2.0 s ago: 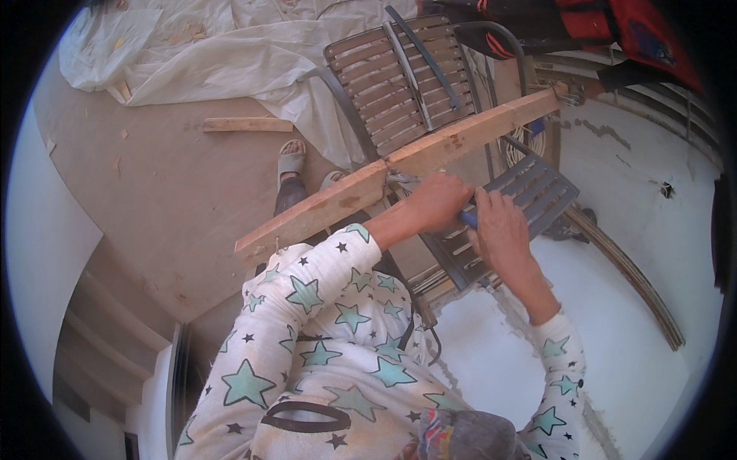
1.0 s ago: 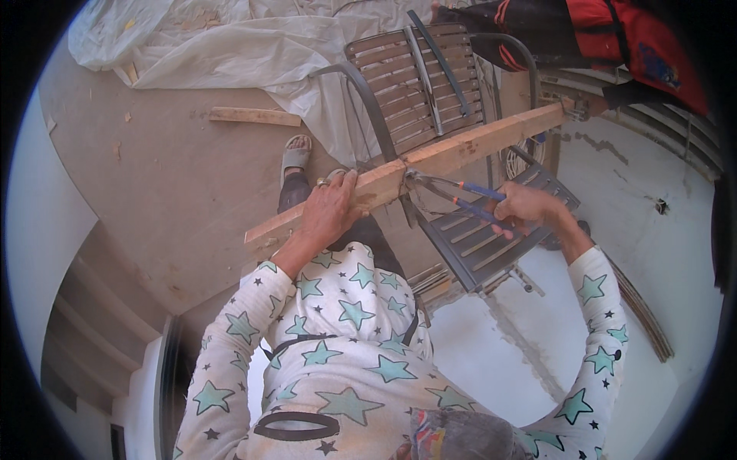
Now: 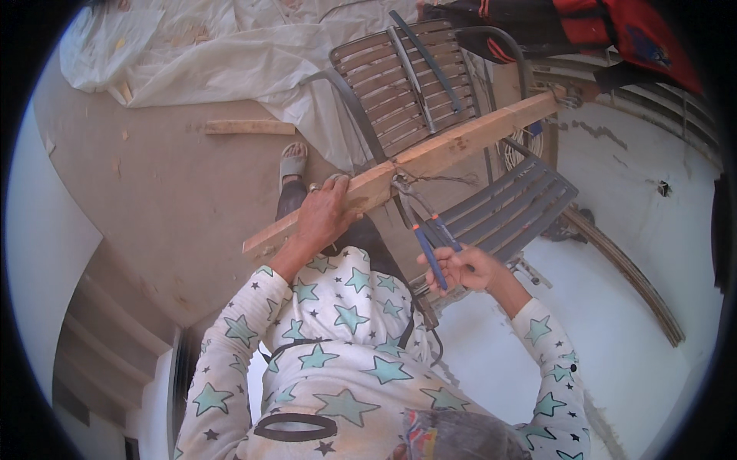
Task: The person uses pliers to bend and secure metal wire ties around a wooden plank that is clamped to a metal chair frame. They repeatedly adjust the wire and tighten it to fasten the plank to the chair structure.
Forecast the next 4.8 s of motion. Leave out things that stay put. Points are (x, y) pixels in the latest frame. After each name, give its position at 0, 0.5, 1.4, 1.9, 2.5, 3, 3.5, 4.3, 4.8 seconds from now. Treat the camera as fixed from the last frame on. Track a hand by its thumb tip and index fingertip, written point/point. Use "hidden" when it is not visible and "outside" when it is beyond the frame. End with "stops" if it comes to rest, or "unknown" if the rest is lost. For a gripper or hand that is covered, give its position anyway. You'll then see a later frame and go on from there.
blue-handled pliers: (425, 224) (437, 244) (433, 267) (433, 275) (392, 261) (385, 232) (375, 230) (367, 225) (363, 225)
left hand: (356, 217)/(346, 179) (358, 210)/(351, 174) (375, 183)/(368, 182) (341, 209)/(350, 174) (370, 275)/(389, 246) (309, 181)/(311, 166) (336, 158)/(333, 153) (333, 159)/(337, 134) (331, 154)/(334, 110)
right hand: (453, 260)/(422, 259) (451, 308)/(425, 278) (422, 343)/(407, 321) (420, 340)/(406, 317) (410, 304)/(406, 281) (387, 287)/(385, 242) (377, 277)/(378, 240) (368, 266)/(368, 241) (362, 265)/(366, 242)

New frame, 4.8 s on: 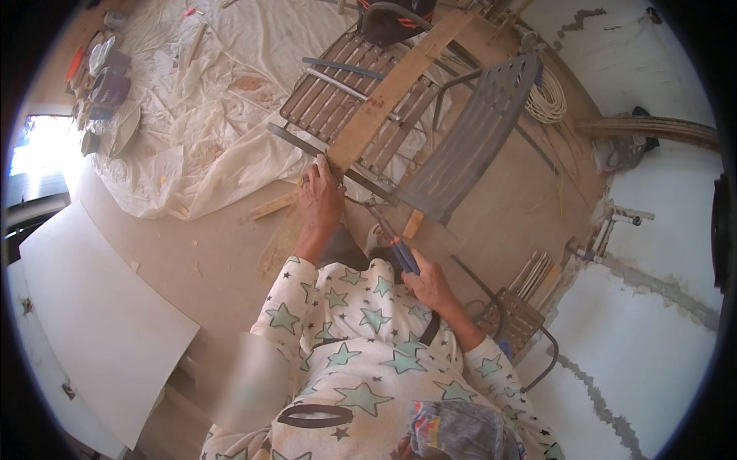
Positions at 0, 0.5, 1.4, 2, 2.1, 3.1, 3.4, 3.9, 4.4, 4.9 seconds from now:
blue-handled pliers: (394, 238) (386, 236) (377, 233) (364, 217) (365, 216) (357, 224) (373, 225) (367, 217) (387, 243) (384, 195)
left hand: (340, 191)/(319, 156) (343, 193)/(318, 151) (340, 188)/(318, 152) (342, 194)/(321, 154) (341, 191)/(317, 156) (335, 193)/(314, 165) (334, 190)/(316, 165) (338, 188)/(319, 163) (331, 173)/(312, 158) (362, 184)/(334, 164)
right hand: (407, 275)/(407, 254) (403, 274)/(396, 239) (389, 265)/(385, 247) (370, 245)/(365, 234) (371, 245)/(365, 233) (367, 253)/(361, 237) (384, 256)/(374, 232) (381, 245)/(372, 232) (411, 275)/(405, 260) (395, 224)/(397, 217)

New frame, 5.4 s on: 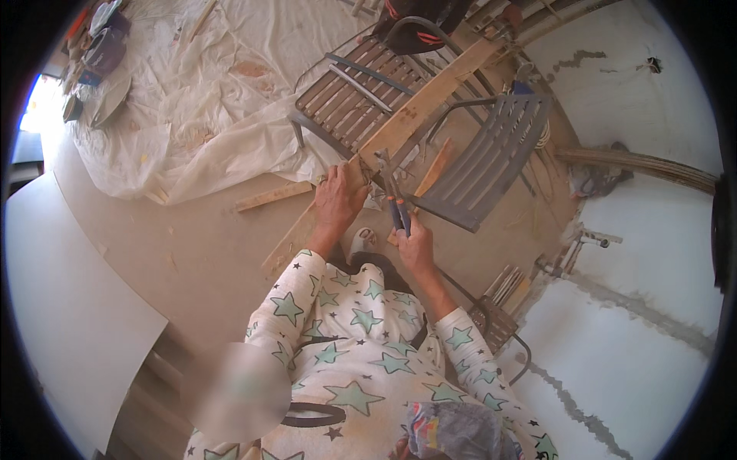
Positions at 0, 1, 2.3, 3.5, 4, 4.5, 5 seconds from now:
blue-handled pliers: (394, 198) (396, 202) (398, 212) (395, 211) (428, 245) (469, 316) (428, 330)
left hand: (368, 190)/(346, 166) (371, 196)/(347, 163) (375, 183)/(358, 170) (374, 188)/(359, 169) (361, 181)/(346, 162) (337, 144)/(334, 129) (348, 144)/(354, 129)
right hand: (397, 231)/(400, 221) (402, 232)/(406, 221) (402, 238)/(403, 233) (402, 233)/(404, 225) (419, 275)/(407, 254) (500, 298)/(496, 292) (418, 337)/(416, 337)

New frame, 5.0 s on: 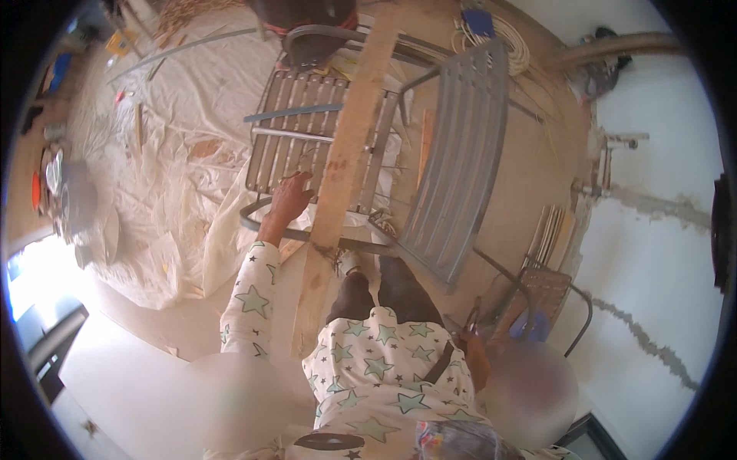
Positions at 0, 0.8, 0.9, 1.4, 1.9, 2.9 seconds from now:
blue-handled pliers: (470, 322) (444, 353) (444, 352) (454, 338) (467, 315) hidden
bent piece of metal wire: hidden hidden hidden (211, 185) (192, 268) (289, 352)
left hand: (311, 193)/(310, 175) (295, 185)/(295, 181) (289, 182)/(289, 180) (221, 180)/(233, 179) (195, 260)/(203, 252) (279, 352)/(285, 343)
right hand: (462, 332)/(460, 332) (434, 369)/(433, 372) (434, 366)/(433, 370) (446, 360)/(445, 362) (468, 344)/(467, 345) (470, 281)/(472, 280)

